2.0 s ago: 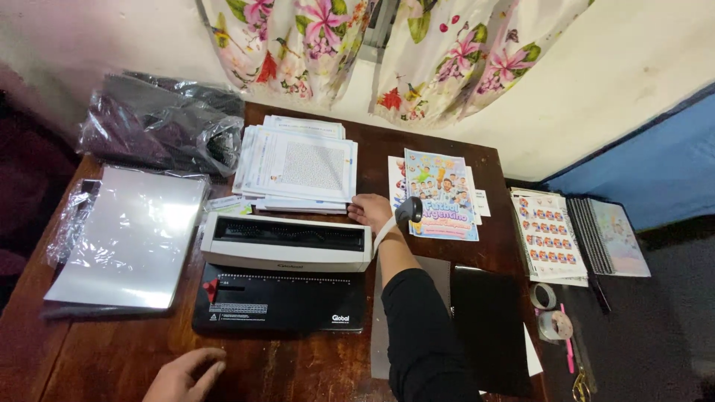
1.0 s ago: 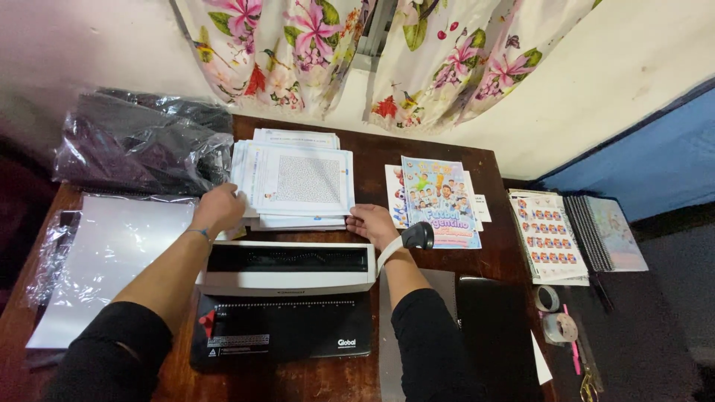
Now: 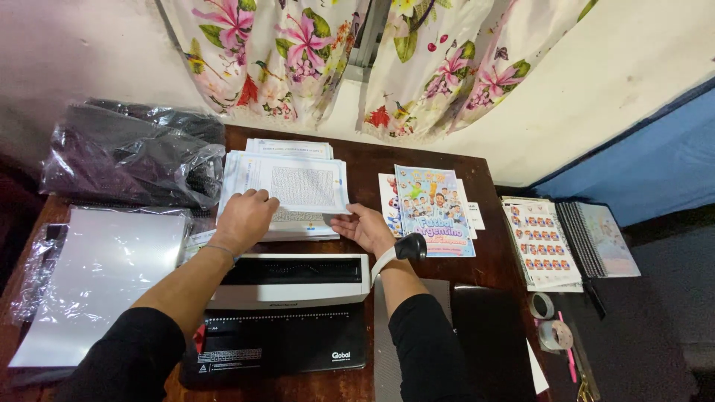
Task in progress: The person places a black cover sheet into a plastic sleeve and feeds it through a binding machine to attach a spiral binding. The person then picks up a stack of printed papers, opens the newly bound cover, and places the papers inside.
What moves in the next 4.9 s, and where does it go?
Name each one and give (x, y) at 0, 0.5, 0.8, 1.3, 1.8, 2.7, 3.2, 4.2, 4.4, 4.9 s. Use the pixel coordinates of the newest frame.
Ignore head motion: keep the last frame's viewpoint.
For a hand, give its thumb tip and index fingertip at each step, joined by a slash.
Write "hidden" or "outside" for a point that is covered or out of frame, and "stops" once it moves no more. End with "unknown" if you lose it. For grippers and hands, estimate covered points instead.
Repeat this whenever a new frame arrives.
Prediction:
stack of printed activity pages: (293, 185) (300, 190) (299, 185) (308, 174) (302, 185) (342, 139) (454, 213) (419, 312) (419, 326) (405, 334)
left hand: (266, 212)/(268, 210) (287, 231)/(281, 213) (260, 190)/(225, 174) (262, 186)/(261, 174) (258, 192)/(255, 179) (260, 169)/(255, 161) (261, 375)/(264, 372) (402, 336)/(398, 318) (394, 337)/(392, 323) (375, 339)/(365, 333)
right hand: (349, 206)/(340, 210) (348, 215)/(346, 207) (351, 212)/(348, 204) (353, 204)/(355, 189) (352, 200)/(354, 193) (389, 178)/(389, 169) (457, 274)/(465, 260) (448, 366)/(449, 351) (470, 353)/(459, 342) (446, 357)/(443, 349)

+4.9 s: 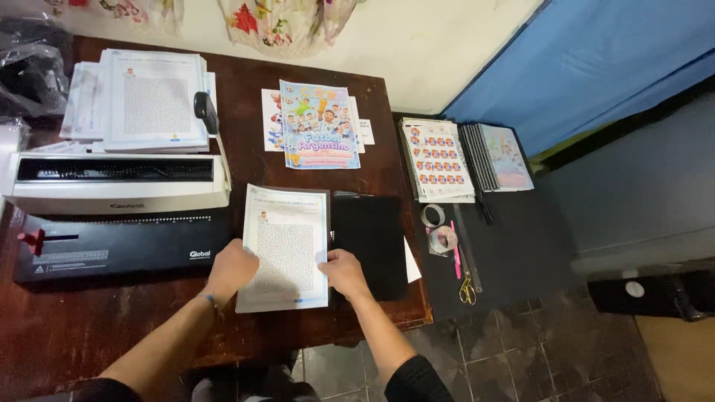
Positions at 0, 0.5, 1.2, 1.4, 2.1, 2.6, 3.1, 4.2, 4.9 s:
colorful Futbol Argentino cover sheet: (320, 124) (320, 124) (319, 125) (322, 124) (334, 126) (305, 220) (291, 248) (292, 247) (289, 240)
left hand: (252, 253)/(246, 250) (251, 256)/(236, 247) (251, 268)/(231, 246) (250, 268)/(234, 249) (241, 270)/(244, 256) (249, 256)/(238, 246) (259, 262)/(243, 244) (261, 265)/(255, 260) (258, 261)/(257, 253)
right hand: (321, 264)/(322, 259) (348, 166)/(356, 171) (353, 162)/(360, 164) (357, 162)/(363, 165) (369, 167)/(367, 169) (353, 261)/(352, 264) (331, 290)/(336, 294) (326, 267)/(342, 270) (319, 240)/(328, 240)

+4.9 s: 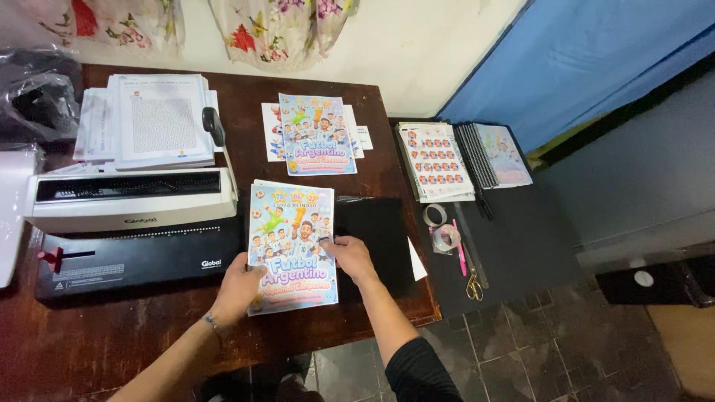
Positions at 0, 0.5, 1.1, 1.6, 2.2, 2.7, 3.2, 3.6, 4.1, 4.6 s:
left hand: (264, 268)/(263, 261) (263, 267)/(258, 258) (270, 269)/(265, 252) (267, 259)/(266, 253) (272, 259)/(268, 252) (270, 260)/(267, 251) (272, 254)/(257, 249) (266, 240)/(259, 247) (261, 240)/(255, 243) (263, 237)/(258, 240)
right hand: (322, 244)/(331, 245) (282, 255)/(290, 255) (268, 251)/(272, 252) (264, 250)/(272, 255) (269, 247)/(275, 252) (271, 247)/(275, 251) (273, 250)/(275, 252) (278, 256)/(273, 251) (319, 240)/(321, 247) (324, 232)/(326, 239)

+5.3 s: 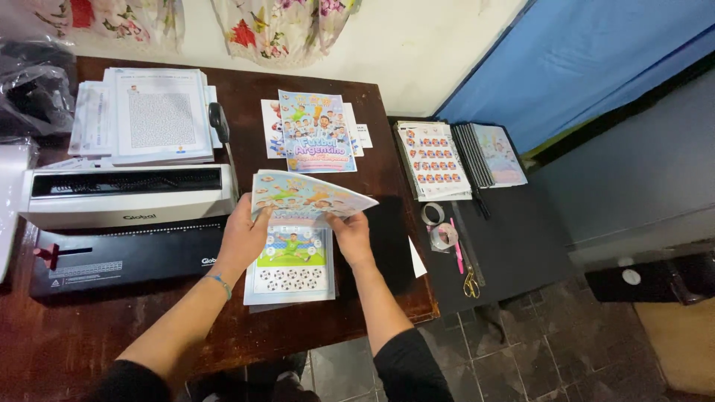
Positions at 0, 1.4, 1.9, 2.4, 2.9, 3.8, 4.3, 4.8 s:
colorful Futbol Argentino cover sheet: (306, 203) (303, 200) (305, 196) (308, 192) (299, 201) (174, 273) (160, 274) (161, 272)
left hand: (270, 207)/(267, 200) (271, 218)/(266, 206) (272, 216)/(267, 205) (273, 218)/(268, 208) (235, 260)/(228, 254) (165, 296)/(177, 290) (138, 300)/(149, 293) (134, 302)/(143, 292)
right hand: (327, 215)/(329, 203) (321, 222)/(322, 211) (322, 220)/(322, 212) (324, 223)/(326, 214) (316, 243)/(317, 232) (231, 303)/(209, 282) (233, 277)/(258, 279) (238, 273)/(243, 279)

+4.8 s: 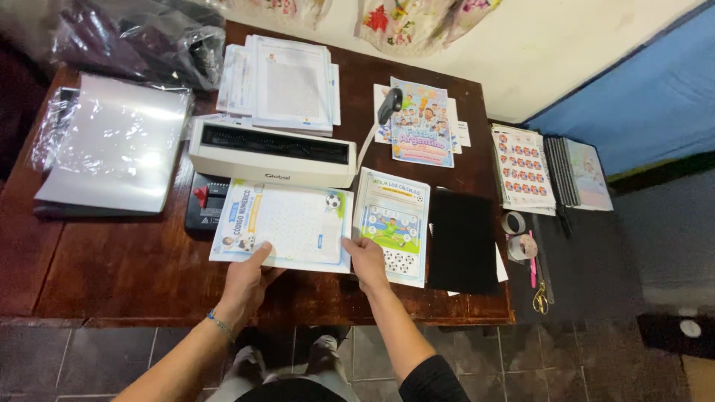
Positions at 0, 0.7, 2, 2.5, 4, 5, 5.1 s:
colorful Futbol Argentino cover sheet: (284, 226) (280, 221) (269, 217) stops
left hand: (266, 247)/(268, 241) (223, 235)/(224, 240) (257, 271)/(250, 207) (245, 256)/(257, 199) (253, 267)/(270, 209) (250, 259)/(270, 205) (250, 258)/(270, 205)
right hand: (344, 240)/(345, 246) (338, 233)/(342, 239) (328, 222)/(333, 228) (329, 222)/(335, 228) (330, 219)/(336, 217) (311, 258)/(317, 214) (309, 254)/(317, 213)

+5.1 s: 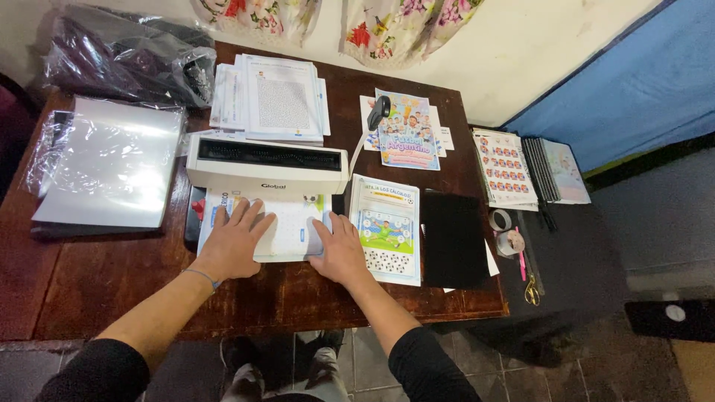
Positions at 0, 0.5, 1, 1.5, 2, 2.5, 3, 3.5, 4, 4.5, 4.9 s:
binding machine lever with black grip: (379, 113) (379, 113) (379, 113) (379, 113) (379, 113) (379, 113) (379, 113) (381, 122) (374, 153) (375, 188) (374, 193)
left hand: (253, 267)/(270, 214) (254, 270)/(271, 215) (256, 272)/(271, 215) (268, 276)/(270, 214) (277, 249)/(273, 212) (274, 248)/(274, 211) (277, 245)/(275, 211) (276, 240)/(270, 214) (278, 236)/(270, 183) stops
right hand: (310, 260)/(316, 219) (309, 266)/(310, 220) (306, 268)/(305, 225) (295, 274)/(303, 225) (332, 210)/(341, 200) (336, 201)/(339, 197) (397, 141)/(388, 147) (377, 133)/(380, 135) (362, 156)/(368, 167) (356, 180)/(362, 195) (356, 180)/(361, 197)

